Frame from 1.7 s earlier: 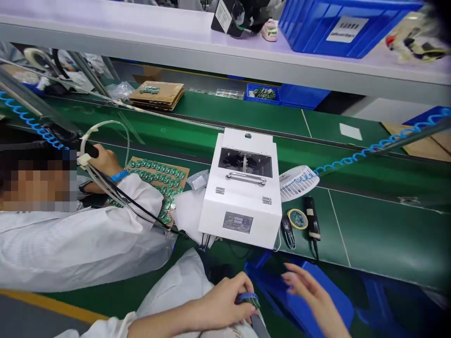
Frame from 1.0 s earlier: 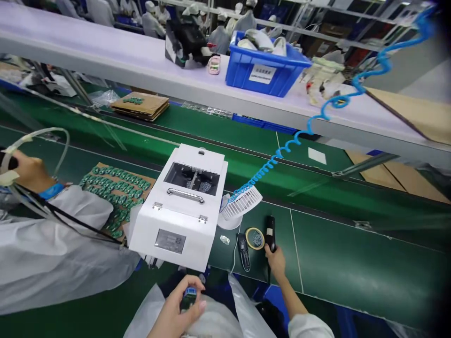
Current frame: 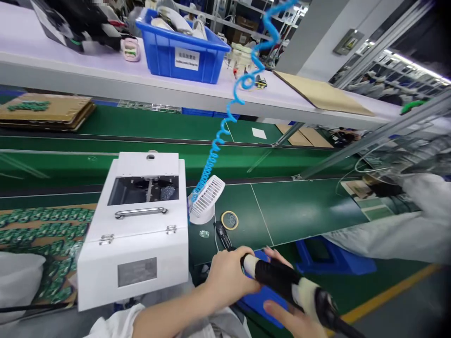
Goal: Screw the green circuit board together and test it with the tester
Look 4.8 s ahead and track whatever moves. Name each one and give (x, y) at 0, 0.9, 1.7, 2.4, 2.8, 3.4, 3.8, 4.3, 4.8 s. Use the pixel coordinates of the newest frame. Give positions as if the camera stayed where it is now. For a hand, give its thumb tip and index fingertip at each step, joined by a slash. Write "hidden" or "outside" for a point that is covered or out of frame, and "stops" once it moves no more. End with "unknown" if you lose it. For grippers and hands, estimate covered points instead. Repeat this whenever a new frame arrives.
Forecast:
green circuit board with blue-framed display: hidden hidden (223, 271) (222, 281) (236, 253) (223, 248) (221, 252) (223, 267) (220, 261)
black electric screwdriver: (285, 282) (274, 245) (272, 203) (254, 204) (328, 220) (341, 231) (336, 235) (327, 225) (339, 265)
left hand: (261, 288)/(258, 265) (266, 258)/(258, 239) (227, 256)/(222, 256) (225, 258)/(224, 268) (240, 232)/(236, 232) (226, 232)/(228, 249) (223, 239)/(229, 262) (216, 241)/(230, 240) (219, 242)/(228, 243)
right hand: (264, 294)/(264, 256) (250, 255)/(247, 230) (264, 199)/(264, 192) (247, 200)/(249, 195) (318, 215)/(319, 204) (365, 232)/(358, 208) (360, 237)/(356, 207) (368, 227)/(333, 210) (394, 282)/(339, 258)

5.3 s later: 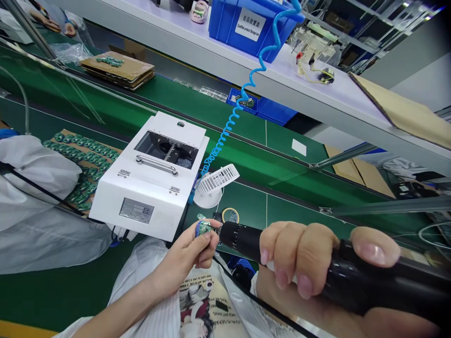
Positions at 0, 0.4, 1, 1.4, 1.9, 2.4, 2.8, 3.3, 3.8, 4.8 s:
green circuit board with blue-framed display: (203, 230) (203, 231) (212, 243) (193, 236) (192, 247) (192, 250) (211, 240) (211, 231) (211, 237) (208, 237)
black electric screwdriver: (338, 272) (333, 274) (325, 271) (311, 217) (254, 211) (254, 206) (304, 232) (315, 246) (379, 283) (384, 286)
left hand: (217, 229)/(219, 227) (217, 230)/(216, 230) (226, 241)/(223, 247) (206, 231)/(202, 225) (204, 235)/(198, 243) (204, 236)/(199, 246) (225, 223)/(224, 221) (227, 216)/(225, 219) (225, 233)/(223, 235) (218, 220)/(223, 225)

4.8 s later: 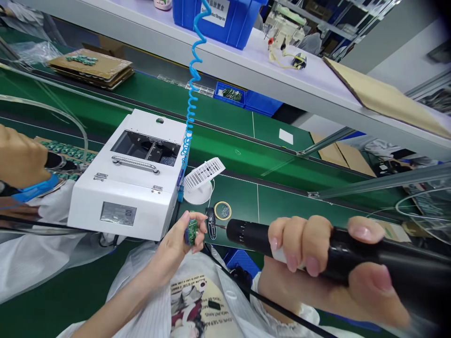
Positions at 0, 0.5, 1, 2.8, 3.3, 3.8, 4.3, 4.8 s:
green circuit board with blue-framed display: (191, 232) (195, 231) (197, 235) hidden hidden hidden outside outside
black electric screwdriver: (338, 256) (332, 268) (331, 269) hidden hidden hidden hidden hidden
left hand: (198, 214)/(207, 218) (207, 228)/(209, 225) (210, 234)/(213, 232) unknown
right hand: (382, 270)/(358, 242) (340, 284)/(335, 257) (337, 284)/(321, 266) unknown

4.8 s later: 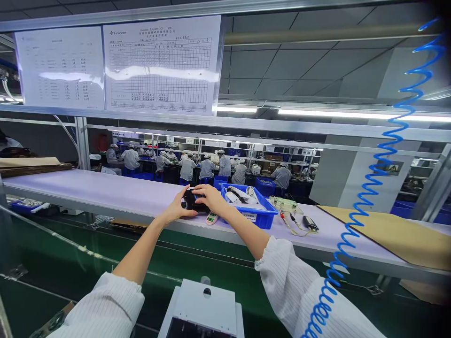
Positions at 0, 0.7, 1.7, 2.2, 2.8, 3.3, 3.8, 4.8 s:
green circuit board with blue-framed display: (197, 198) (200, 198) (189, 213) (231, 326) hidden outside outside hidden
black test fixture with red and black leads: (195, 201) (194, 201) (188, 222) outside hidden outside outside outside
pink battery holder: (211, 218) (211, 218) (214, 247) outside hidden hidden hidden outside
left hand: (197, 212)/(189, 186) (197, 215)/(188, 184) (194, 238)/(176, 194) unknown
right hand: (196, 202)/(189, 194) (197, 206)/(198, 180) (187, 227)/(181, 194) (352, 334)/(324, 304) unknown

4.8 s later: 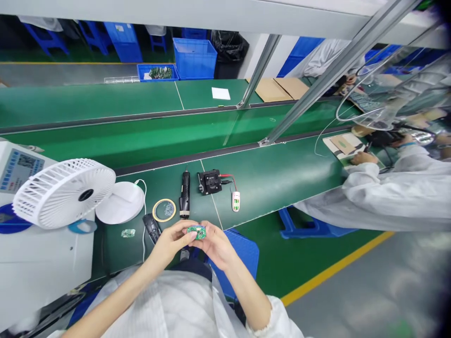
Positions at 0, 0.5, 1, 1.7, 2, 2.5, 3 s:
green circuit board with blue-framed display: (197, 232) (191, 233) (215, 183) stops
left hand: (196, 233)/(199, 227) (201, 234)/(196, 235) (206, 202)/(200, 179) (212, 190)/(208, 174) (211, 190)/(208, 175) stops
right hand: (206, 227)/(200, 230) (202, 229)/(200, 233) (212, 187)/(216, 177) (213, 187)/(208, 173) (210, 186)/(209, 171) stops

